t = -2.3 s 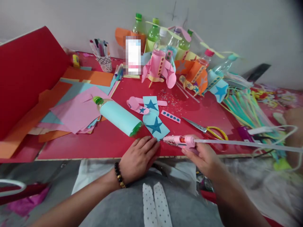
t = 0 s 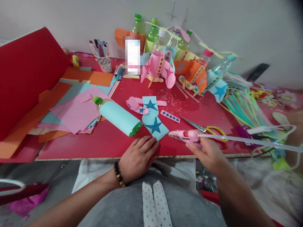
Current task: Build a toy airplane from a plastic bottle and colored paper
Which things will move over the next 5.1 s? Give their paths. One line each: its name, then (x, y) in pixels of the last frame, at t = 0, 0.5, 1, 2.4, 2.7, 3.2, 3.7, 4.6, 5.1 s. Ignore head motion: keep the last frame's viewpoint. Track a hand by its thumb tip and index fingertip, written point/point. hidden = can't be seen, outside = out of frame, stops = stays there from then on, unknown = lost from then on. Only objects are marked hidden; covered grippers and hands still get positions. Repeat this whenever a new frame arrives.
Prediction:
pink hot glue gun: (187, 135) (185, 136) (185, 135) (188, 132) (188, 131) (188, 132) (184, 136) (179, 140) (187, 131)
right hand: (188, 143)/(185, 136) (187, 143)/(183, 135) (187, 142)/(184, 134) (188, 138)/(187, 131) (188, 138)/(187, 131) (187, 139)/(186, 133) (185, 143)/(182, 135) (182, 148)/(177, 141) (187, 137)/(186, 131)

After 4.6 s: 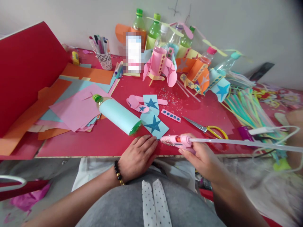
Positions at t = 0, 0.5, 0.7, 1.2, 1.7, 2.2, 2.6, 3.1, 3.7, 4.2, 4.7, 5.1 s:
pink hot glue gun: (180, 140) (188, 130) (190, 128) (198, 122) (198, 123) (196, 124) (198, 125) stops
bottle wrapped in light blue paper: (119, 115) (119, 115) (119, 115) (119, 115) (119, 115) (119, 115) (119, 115) (112, 115) (125, 106) (123, 109) (120, 110) (115, 111)
light blue paper wing with star: (155, 125) (155, 125) (155, 125) (155, 125) (160, 137) (163, 140) (142, 144) (95, 140) (104, 124) (102, 125) stops
left hand: (155, 155)/(159, 142) (155, 155)/(159, 141) (155, 155)/(159, 142) (154, 157)/(159, 146) (160, 132)/(167, 131) (166, 133)/(165, 133) (146, 128)/(139, 131) (99, 127)/(100, 127) (107, 111)/(108, 114) (106, 112)/(103, 116) (106, 112)/(109, 115) (107, 112)/(108, 115)
right hand: (182, 148)/(177, 140) (188, 137)/(187, 131) (189, 135)/(191, 132) (198, 130)/(200, 125) (202, 130)/(203, 130) (202, 131)/(202, 128) (194, 135)/(194, 126) (121, 125)/(125, 101) (141, 108)/(138, 103) (140, 111)/(138, 104) (138, 113)/(136, 104) (135, 113)/(134, 104)

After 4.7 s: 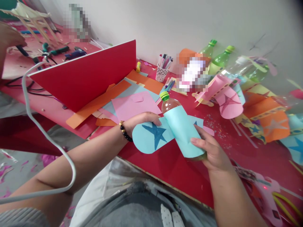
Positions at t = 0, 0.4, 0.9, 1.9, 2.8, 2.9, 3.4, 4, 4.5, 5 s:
bottle wrapped in light blue paper: (183, 130) (182, 131) (183, 130) (181, 130) (182, 127) (185, 124) (185, 120) (181, 126) (179, 125) (178, 128)
light blue paper wing with star: (152, 135) (152, 135) (154, 135) (156, 135) (155, 123) (165, 114) (196, 114) (156, 105) stops
left hand: (162, 124)/(163, 128) (163, 124)/(163, 127) (164, 123)/(167, 124) (165, 123)/(165, 124) (160, 104)/(167, 114) (160, 107)/(167, 112) (181, 131)/(172, 116) (173, 116)/(171, 120) (170, 115)/(167, 122) (171, 119)/(173, 117)
right hand: (191, 137)/(187, 124) (190, 137)/(187, 124) (191, 137)/(188, 124) (186, 138)/(185, 123) (186, 135)/(184, 123) (188, 132)/(187, 121) (183, 132)/(189, 116) (178, 136)/(182, 121) (178, 134)/(179, 121) (171, 143)/(178, 120)

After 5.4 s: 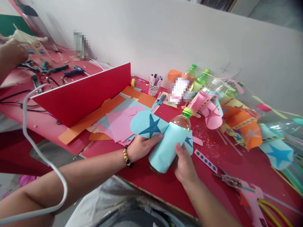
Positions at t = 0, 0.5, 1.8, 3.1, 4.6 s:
bottle wrapped in light blue paper: (169, 146) (169, 146) (172, 144) (179, 144) (178, 143)
light blue paper wing with star: (149, 125) (152, 128) (156, 120) (173, 130) (171, 127)
left hand: (162, 136)/(163, 136) (165, 138)/(168, 135) (156, 124)/(154, 132) (175, 146)/(183, 128) (173, 144)/(175, 123)
right hand: (176, 142)/(174, 132) (175, 142)/(174, 133) (179, 139)/(177, 131) (186, 141)/(184, 129) (188, 140)/(184, 128)

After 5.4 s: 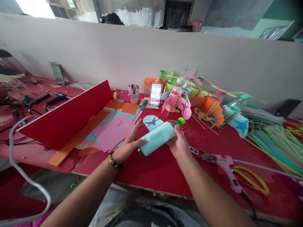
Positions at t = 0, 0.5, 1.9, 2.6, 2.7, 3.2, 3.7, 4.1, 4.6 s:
pink hot glue gun: (223, 163) (223, 163) (223, 163) (223, 163) (223, 163) (225, 163) (213, 170) (211, 173) (216, 171)
bottle wrapped in light blue paper: (159, 137) (148, 147) (144, 153) stops
light blue paper wing with star: (152, 122) (144, 132) (147, 133) (149, 132) stops
light blue paper wing with star: (168, 134) (168, 134) (176, 126) (195, 172) (195, 173) stops
left hand: (146, 139)/(142, 120) (146, 159)/(146, 138) (132, 165)/(136, 146) (194, 199)/(202, 185) (195, 199)/(202, 188) (196, 200)/(203, 188) (215, 178)/(199, 169) (211, 179)/(200, 173) (215, 176)/(215, 158)
right hand: (176, 124)/(171, 122) (162, 139)/(159, 134) (186, 122)/(185, 121) (207, 176)/(206, 174) (222, 173)/(223, 170) (232, 176)/(233, 170) (213, 186)/(219, 180) (240, 184)/(234, 178) (244, 186)/(236, 181)

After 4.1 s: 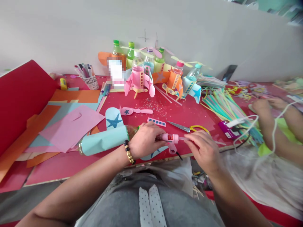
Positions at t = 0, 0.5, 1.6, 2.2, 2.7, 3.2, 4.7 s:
pink hot glue gun: (169, 139) (171, 136) (171, 132) (170, 131) (170, 129) (182, 137) (177, 139)
light blue paper wing with star: (153, 153) (153, 153) (153, 153) (153, 153) (153, 153) (153, 153) (154, 142)
left hand: (169, 143)/(161, 141) (168, 141)/(168, 126) (175, 147)/(174, 149) (173, 145)/(172, 148) (172, 143)/(172, 145) (183, 159)/(185, 155) (162, 158)/(164, 146)
right hand: (187, 140)/(184, 137) (190, 140)/(185, 138) (190, 142)/(192, 152) (190, 142)/(188, 144) (190, 142)/(189, 137) unknown

